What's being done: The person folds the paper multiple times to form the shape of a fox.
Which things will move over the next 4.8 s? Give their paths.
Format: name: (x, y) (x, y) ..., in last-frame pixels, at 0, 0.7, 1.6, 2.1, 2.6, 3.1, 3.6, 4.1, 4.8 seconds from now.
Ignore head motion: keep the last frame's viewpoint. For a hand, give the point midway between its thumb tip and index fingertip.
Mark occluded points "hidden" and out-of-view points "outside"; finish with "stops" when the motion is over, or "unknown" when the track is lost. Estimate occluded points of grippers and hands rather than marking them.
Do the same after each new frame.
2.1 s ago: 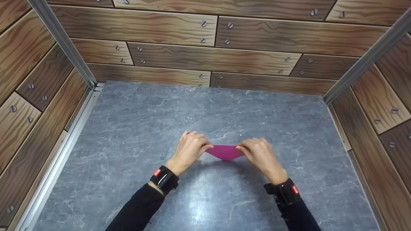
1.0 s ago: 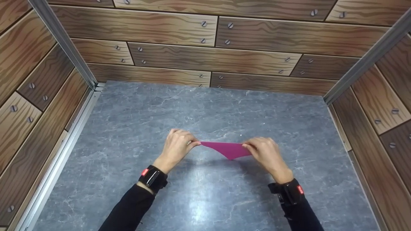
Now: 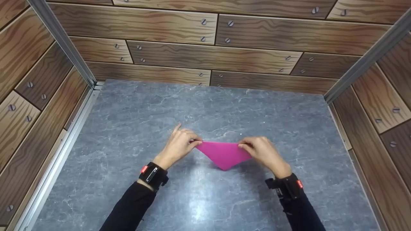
left hand: (208, 145) (204, 146) (218, 162) unknown
right hand: (244, 148) (245, 146) (242, 144) (243, 143) (232, 162) (230, 162) (230, 160) (232, 166) (234, 156)

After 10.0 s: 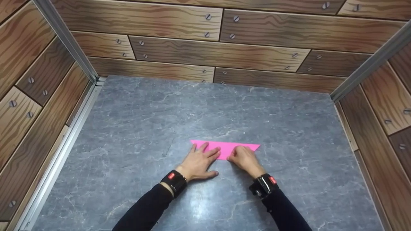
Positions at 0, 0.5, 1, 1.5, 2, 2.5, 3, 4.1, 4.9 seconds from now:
right hand: (237, 161) (248, 162) (250, 161) (235, 160) (235, 160) (235, 160) (235, 160) (234, 161) (221, 160)

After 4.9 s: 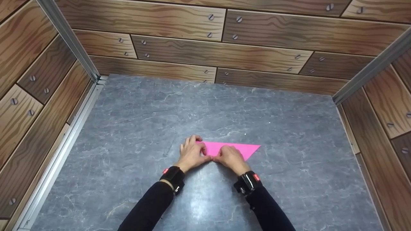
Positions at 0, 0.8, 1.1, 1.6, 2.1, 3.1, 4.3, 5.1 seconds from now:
left hand: (214, 158) (213, 158) (213, 158) (214, 159) (214, 159) (216, 157) (227, 171) (228, 170)
right hand: (221, 161) (224, 161) (227, 161) (239, 162) (251, 162) (239, 160) (240, 144) (241, 142)

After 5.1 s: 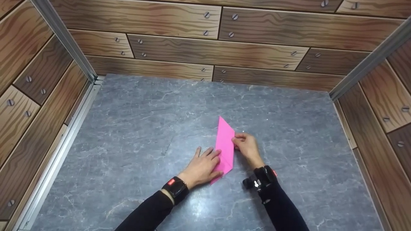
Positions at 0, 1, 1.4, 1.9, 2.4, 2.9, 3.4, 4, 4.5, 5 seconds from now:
pink origami paper: (225, 149) (226, 146) (227, 146) (228, 147) (229, 147) (227, 147) (228, 146) (227, 143) (227, 140) (227, 138)
left hand: (226, 167) (225, 150) (226, 151) (226, 150) (227, 149) (228, 148) (228, 147) (228, 144) (227, 140) (227, 138)
right hand: (239, 140) (241, 137) (242, 133) (243, 134) (242, 136) (241, 141) (242, 144) (243, 147) (243, 149) (243, 151)

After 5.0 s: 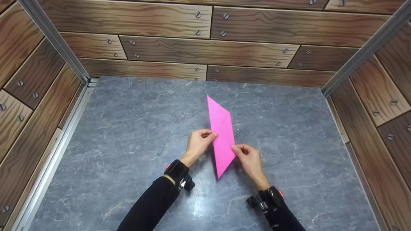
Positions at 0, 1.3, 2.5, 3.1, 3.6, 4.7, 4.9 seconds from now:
pink origami paper: (222, 137) (219, 148) (218, 156) (218, 155) (218, 153) stops
left hand: (222, 136) (220, 148) (219, 152) (221, 162) (221, 162) (224, 158) (224, 158)
right hand: (238, 149) (232, 148) (224, 157) (224, 150) (228, 147) (231, 150) (232, 151)

